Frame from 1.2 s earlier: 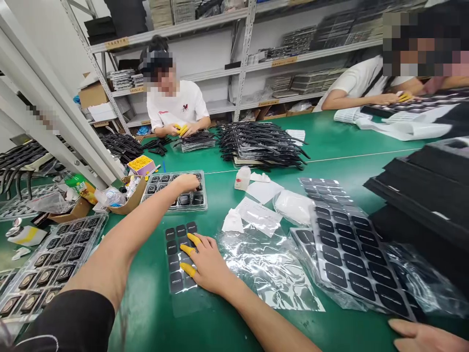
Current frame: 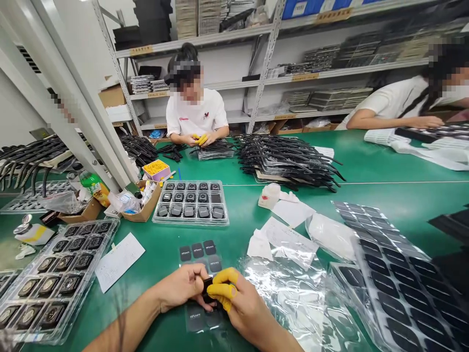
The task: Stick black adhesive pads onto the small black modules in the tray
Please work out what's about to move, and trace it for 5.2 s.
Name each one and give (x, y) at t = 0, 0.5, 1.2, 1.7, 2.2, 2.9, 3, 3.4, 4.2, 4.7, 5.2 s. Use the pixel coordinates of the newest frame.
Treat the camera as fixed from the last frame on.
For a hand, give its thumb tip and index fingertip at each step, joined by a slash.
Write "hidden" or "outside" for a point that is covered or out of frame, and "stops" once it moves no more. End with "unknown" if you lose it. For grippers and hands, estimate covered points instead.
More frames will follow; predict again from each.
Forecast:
small black square module: (209, 290) (199, 260) hidden hidden hidden (202, 261) (203, 261) (203, 266) (206, 267) stops
white wiping cloth: (259, 244) (264, 244) (206, 274) (206, 273) (220, 265) (237, 255) stops
clear sheet of black adhesive pads: (204, 286) (204, 286) (204, 286) (204, 286) (204, 286) (204, 286) (204, 286) (205, 293) (206, 304) stops
black adhesive pad: (229, 310) (229, 310) (229, 310) (229, 310) (229, 310) (229, 310) (229, 310) (222, 296) (211, 270) stops
left hand: (212, 294)/(207, 288) (209, 268)/(201, 251) (211, 285)/(209, 261) (211, 283)/(209, 260) (211, 282)/(208, 259) (211, 276)/(206, 253) (211, 276)/(206, 253) (211, 283)/(208, 260) stops
right hand: (218, 297)/(204, 296) (268, 247)/(271, 239) (209, 268)/(207, 265) (208, 266)/(209, 266) unknown

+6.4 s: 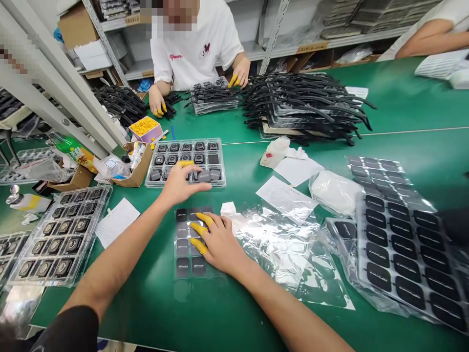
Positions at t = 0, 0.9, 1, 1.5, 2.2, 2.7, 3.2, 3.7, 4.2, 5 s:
small black square module: (203, 176) (209, 166) (209, 165) (212, 160) stops
small black square module: (199, 158) hidden hidden hidden (201, 154) (202, 240) (188, 226) (196, 226) (197, 231) (197, 219)
white wiping cloth: (229, 209) (229, 209) (229, 209) (229, 209) (229, 209) (229, 209) (229, 209) (207, 235) (202, 239) (238, 211)
black adhesive pad: (203, 176) (209, 166) (209, 165) (212, 160) stops
left hand: (210, 186)/(202, 171) (213, 155)/(204, 153) (214, 157)/(207, 153) (213, 152)/(205, 149) (204, 159)/(207, 158) (211, 245)/(202, 239) (200, 232)/(196, 222) (203, 243)/(200, 220) (204, 243)/(201, 222) (204, 234)/(201, 212)
right hand: (195, 240)/(193, 226) (196, 241)/(191, 229) (197, 241)/(190, 230) (198, 240)/(193, 230) (209, 233)/(200, 224) (212, 242)/(204, 243) (268, 222)/(278, 226) (206, 229)/(204, 227) (201, 226)/(201, 225) (203, 265)/(200, 251)

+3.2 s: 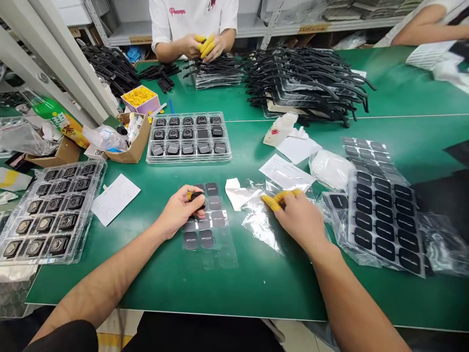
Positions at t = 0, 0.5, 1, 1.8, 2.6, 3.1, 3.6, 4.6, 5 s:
small black square module: (196, 198) (202, 199) (203, 204) (203, 192) (203, 196) (200, 196) (202, 199) (207, 203) (207, 203)
white wiping cloth: (237, 194) (213, 208) (209, 212) (244, 186) stops
clear sheet of black adhesive pads: (207, 225) (207, 225) (207, 225) (202, 222) (196, 227) (202, 225) (202, 232) stops
black adhesive pad: (206, 239) (206, 239) (206, 239) (206, 234) (195, 241) (198, 229) (205, 268) (207, 202) (206, 202)
left hand: (211, 202)/(203, 195) (212, 215)/(206, 194) (212, 215)/(206, 196) (213, 205)/(207, 186) (212, 209)/(206, 190) (210, 209)/(204, 190) (211, 212)/(207, 191) (211, 215)/(210, 194) (210, 214)/(210, 195)
right hand: (272, 194)/(282, 198) (213, 202)/(211, 200) (208, 199)/(207, 198) (210, 236)/(208, 223) (222, 240)/(217, 238) (211, 231)/(206, 228) (213, 239)/(211, 247) (206, 200)/(213, 201) (207, 199)/(213, 201)

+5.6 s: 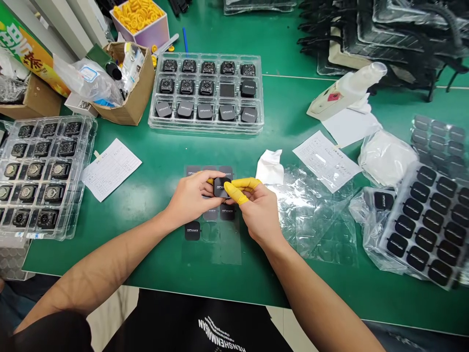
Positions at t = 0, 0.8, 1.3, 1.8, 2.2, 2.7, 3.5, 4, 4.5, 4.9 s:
small black square module: (221, 188) (220, 184) (226, 86) stops
small black square module: (207, 88) (207, 88) (207, 84) (207, 79) (224, 93) (228, 225) (218, 199) (213, 188) (209, 178) (215, 179)
white wiping cloth: (270, 167) (270, 167) (270, 167) (270, 167) (270, 167) (270, 167) (211, 180) (212, 174) (267, 154) (267, 154)
black adhesive pad: (222, 188) (220, 184) (226, 86) stops
black adhesive pad: (192, 231) (192, 231) (192, 231) (192, 231) (192, 231) (192, 231) (192, 231) (192, 231) (192, 231) (194, 220)
left hand: (222, 202)/(226, 177) (231, 204)/(221, 178) (233, 92)/(222, 63) (202, 93)/(204, 86) (231, 112)/(223, 109) (241, 243)/(236, 229) (224, 208)/(218, 181) (225, 206)/(217, 181) (222, 193)/(209, 171) (229, 199)/(216, 173)
right hand: (224, 186)/(230, 187) (259, 181)/(260, 155) (222, 207)/(211, 199) (221, 208)/(211, 201) (250, 216)/(247, 212) (273, 238)/(276, 251) (223, 187)/(220, 185) (222, 183)/(222, 183) (209, 223)/(208, 205) (210, 225)/(198, 228)

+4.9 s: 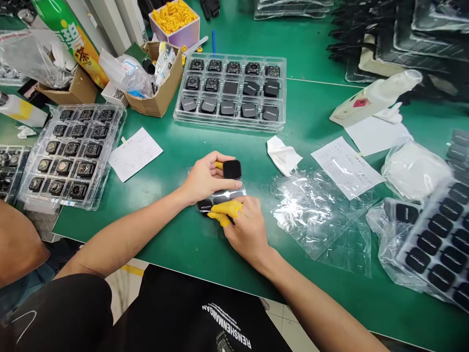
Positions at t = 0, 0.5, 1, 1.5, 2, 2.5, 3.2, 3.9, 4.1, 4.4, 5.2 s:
small black square module: (232, 169) (237, 184) (241, 187) (241, 183) (238, 178) (234, 135) (231, 84) stops
small black square module: (211, 85) (211, 85) (211, 85) (211, 85) (211, 85) (219, 77) (235, 61) (242, 186) (226, 164) (232, 169) (232, 172)
white wiping cloth: (284, 156) (284, 156) (284, 156) (284, 156) (284, 156) (284, 156) (284, 156) (284, 156) (284, 156) (277, 163) (229, 167)
clear sheet of black adhesive pads: (224, 203) (234, 202) stops
black adhesive pad: (206, 206) (246, 189) (242, 188) (240, 184) (236, 179) (234, 136) (231, 84) stops
left hand: (244, 189)/(233, 164) (246, 202)/(245, 176) (245, 203)/(249, 177) (245, 200)/(244, 177) (247, 197)/(239, 173) unknown
right hand: (222, 212)/(210, 212) (251, 181)/(256, 179) (248, 181)/(251, 179) (251, 181)/(257, 169) (248, 184)/(249, 164) (234, 189)/(227, 178) (252, 185)/(249, 169) (303, 183)/(291, 192) (304, 161)/(316, 152) (273, 161)/(271, 164) (246, 167)/(246, 168)

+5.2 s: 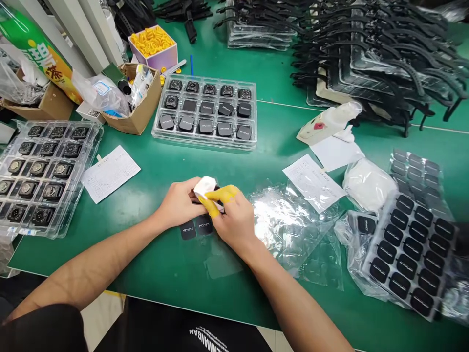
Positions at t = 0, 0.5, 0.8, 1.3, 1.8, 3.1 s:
small black square module: (209, 193) (210, 194) (211, 196) (210, 193) (206, 189) (214, 203)
white wiping cloth: (206, 188) (216, 199) (222, 196) (228, 186) (254, 175) (254, 175)
black adhesive pad: (221, 223) (221, 223) (221, 223) (221, 223) (219, 220) (216, 207)
left hand: (217, 210)/(215, 189) (216, 213)/(216, 189) (215, 212)/(215, 190) (218, 211)/(213, 189) (215, 208)/(212, 183) (218, 219)/(221, 195)
right hand: (222, 188)/(223, 189) (213, 197)/(215, 196) (217, 192)/(218, 191) (224, 188)/(227, 183) (221, 216)/(217, 203) (220, 201)/(226, 198)

